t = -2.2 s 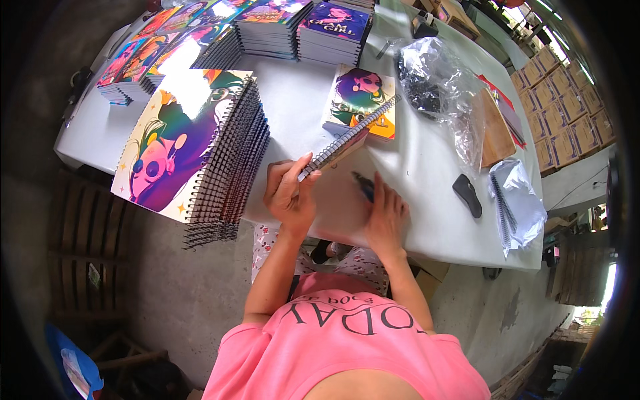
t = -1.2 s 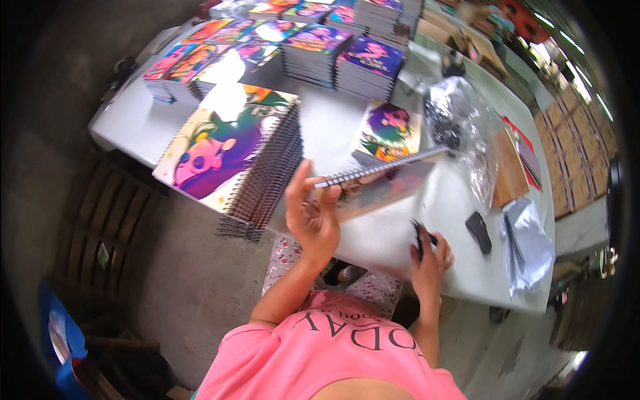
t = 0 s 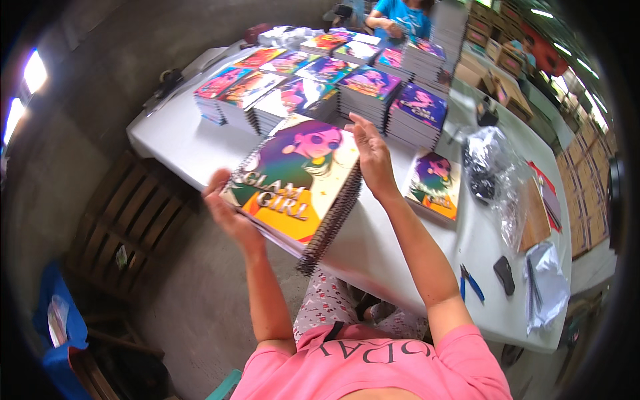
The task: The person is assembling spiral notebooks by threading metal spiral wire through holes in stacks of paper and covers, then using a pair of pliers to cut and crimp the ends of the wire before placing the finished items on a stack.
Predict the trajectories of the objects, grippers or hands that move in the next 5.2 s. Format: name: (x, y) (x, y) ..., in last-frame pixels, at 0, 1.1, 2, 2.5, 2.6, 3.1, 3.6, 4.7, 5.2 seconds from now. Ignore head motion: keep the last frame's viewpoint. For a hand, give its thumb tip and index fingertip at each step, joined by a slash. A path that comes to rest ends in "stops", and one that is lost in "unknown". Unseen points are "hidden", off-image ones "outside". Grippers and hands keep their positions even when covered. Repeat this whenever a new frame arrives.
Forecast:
Glam Girl spiral notebook: (435, 184) (442, 188) (427, 256) (419, 270) (420, 262) (438, 265) (430, 265) (418, 254) (414, 256)
left hand: (206, 200)/(222, 172) (435, 216)/(414, 186) (383, 260)/(381, 240) (392, 269)/(392, 248) (395, 268)/(393, 246) (445, 285)/(432, 278) (453, 289)/(438, 282) (458, 280)/(439, 267) (456, 282)/(441, 262)
right hand: (355, 127)/(352, 118) (450, 200)/(455, 203) (447, 277)/(473, 249) (425, 280)/(436, 268) (425, 281)/(433, 273) (504, 280)/(508, 271) (540, 278)/(542, 266) (466, 283)/(470, 271) (464, 293)/(463, 277)

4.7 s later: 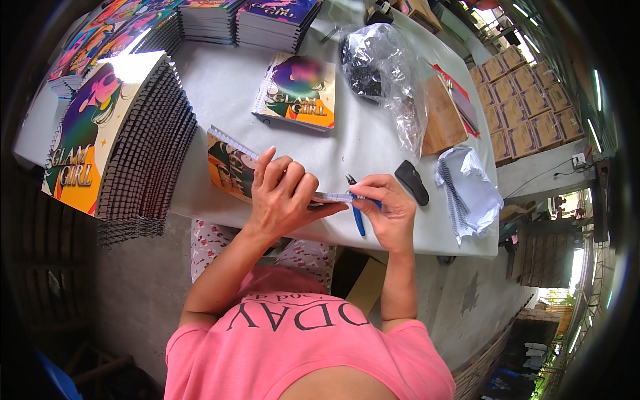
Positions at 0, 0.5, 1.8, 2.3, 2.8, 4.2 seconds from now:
Glam Girl spiral notebook: (262, 178) (258, 181) (260, 178) (283, 179) (298, 183) (289, 176)
black rubber pad: (412, 183) (412, 183) (355, 222) (350, 165) (368, 186) (406, 181)
black spiral wire: (362, 198) (357, 204) (368, 247) (352, 201) (351, 191) (306, 155)
left hand: (340, 199)/(306, 188) (338, 203)/(308, 181) (330, 220)/(304, 194) (322, 195)/(283, 154) (309, 189)/(268, 145) (254, 153)/(247, 153)
right hand: (353, 202)/(354, 187) (353, 215)/(347, 194) (370, 215)/(369, 218) (350, 178)/(342, 167) (340, 169)/(332, 159) (400, 196)/(416, 176)

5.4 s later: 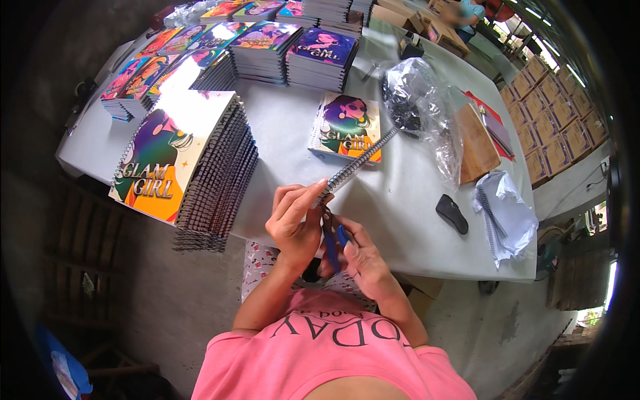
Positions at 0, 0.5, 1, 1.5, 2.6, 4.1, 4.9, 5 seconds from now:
Glam Girl spiral notebook: (350, 170) (343, 210) (318, 72) (159, 176) (178, 141) stops
Glam Girl spiral notebook: (347, 125) (347, 125) (347, 125) (347, 125) (353, 131) (323, 220) (349, 231) (349, 230)
blue-handled pliers: (333, 235) (419, 231) hidden hidden (430, 233) stops
black spiral wire: (360, 161) (362, 157) (290, 165) (234, 173) (210, 165) hidden hidden hidden
left hand: (316, 199)/(315, 175) (261, 204)/(248, 177) (85, 227)/(69, 211) (108, 205)/(121, 176) (329, 177)/(318, 153) (296, 225)/(282, 204) (355, 231)/(354, 224) (354, 232)/(354, 225)
right hand: (350, 243)/(333, 219) (409, 221)/(425, 196) (377, 9)/outside (127, 143)/(109, 124) (364, 137)/(374, 141) (347, 242)/(349, 232) (476, 214)/(485, 210) (476, 211)/(483, 208)

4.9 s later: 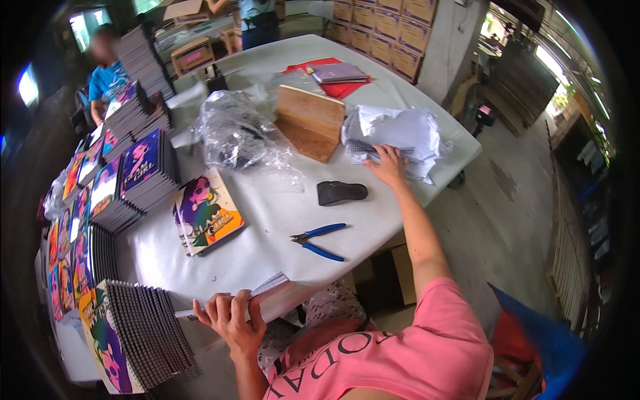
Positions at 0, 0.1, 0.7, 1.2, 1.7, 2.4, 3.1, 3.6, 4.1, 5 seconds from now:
Glam Girl spiral notebook: (245, 303) (246, 302) (232, 298) (237, 299) (243, 301) (233, 303) (236, 310) (233, 304) (226, 306) (235, 297)
black rubber pad: (342, 192) (342, 192) (342, 192) (342, 192) (342, 192) (342, 192) (291, 293) (267, 274) (275, 303) (247, 299)
black spiral wire: (372, 151) (366, 149) (370, 147) (290, 265) (301, 277) (305, 278) (317, 290) (309, 295) (318, 284) (276, 292)
left hand: (252, 297)/(246, 294) (253, 299)/(246, 295) (250, 296)/(242, 289) (268, 287)/(244, 291) (260, 294)/(240, 281) (265, 293)/(239, 297) (276, 300)/(241, 311) (273, 302)/(240, 299) (276, 309)/(215, 289) (244, 296)/(200, 294)
right hand: (372, 160)/(378, 148) (369, 157)/(374, 147) (383, 150)/(367, 141) (291, 272)/(278, 262) (292, 289)/(270, 262) (299, 259)/(288, 231) (299, 292)/(285, 290) (287, 282)/(270, 284) (267, 289)/(247, 290) (242, 277)/(220, 281)

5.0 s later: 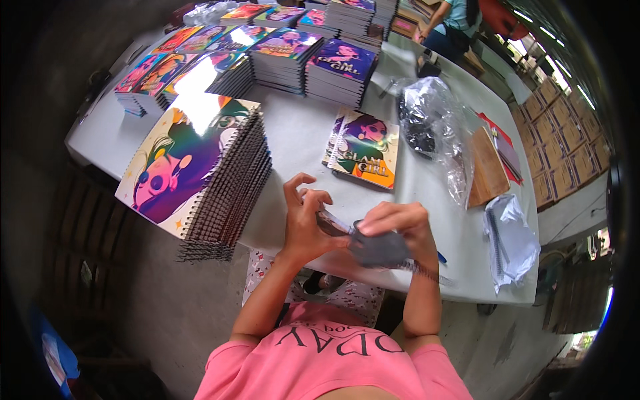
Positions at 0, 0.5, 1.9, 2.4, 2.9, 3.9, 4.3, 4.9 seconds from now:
Glam Girl spiral notebook: (342, 232) (364, 236) (343, 190) (343, 180) (363, 182) (146, 190) (182, 158) (180, 149)
blue-handled pliers: (440, 257) (440, 257) (404, 241) (345, 242) (345, 275) (420, 259) (434, 256) (434, 256)
black rubber pad: (380, 247) (355, 199) (459, 236) stops
black spiral wire: (395, 262) (385, 234) (351, 183) (350, 170) (368, 171) (96, 130) (145, 139) hidden
left hand: (361, 240)/(326, 203) (359, 230)/(317, 184) (317, 209)/(312, 188) (312, 216)/(317, 193) (317, 223)/(320, 199) (82, 234)/(53, 218) (123, 184)/(120, 167) (191, 294)/(189, 272)
right hand: (376, 225)/(364, 212) (366, 209)/(357, 196) (399, 252)/(404, 232) (342, 258)/(340, 229) (363, 260)/(334, 253) (330, 101)/(344, 53) (245, 100)/(249, 87) (381, 144)/(388, 139)

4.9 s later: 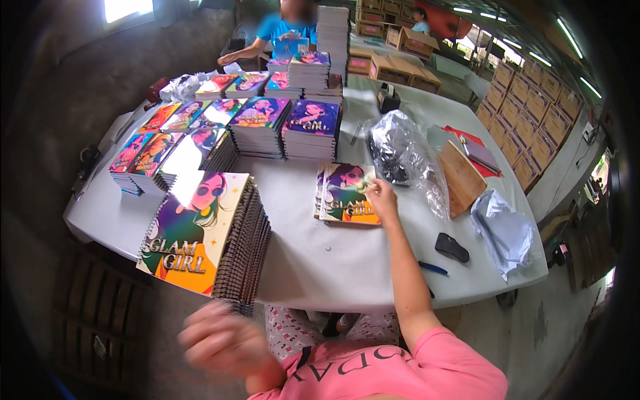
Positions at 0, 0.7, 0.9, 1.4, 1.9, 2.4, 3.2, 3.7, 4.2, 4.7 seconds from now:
Glam Girl spiral notebook: (352, 193) (351, 184) (356, 194) (353, 277) (337, 265) (341, 265) (338, 263) (338, 264) (351, 266) (343, 276)
black spiral wire: hidden hidden hidden hidden hidden hidden (415, 269) (411, 268) (408, 274) (406, 293)
left hand: (229, 340)/(225, 322) (341, 220)/(314, 203) (312, 227)/(301, 214) (330, 283)/(314, 265) (364, 272)/(365, 267) (365, 273)/(366, 270) (371, 275)/(380, 256) (377, 272)/(385, 252) (372, 273)/(357, 253) (384, 290)/(366, 271)
right hand: (359, 190)/(364, 183) (366, 188)/(375, 181) (379, 217)/(387, 202) (371, 282)/(375, 273) (402, 281)/(398, 261) (479, 224)/(482, 224) (410, 270)/(409, 262) (407, 270)/(403, 267) (408, 278)/(403, 262) (453, 257)/(449, 245)

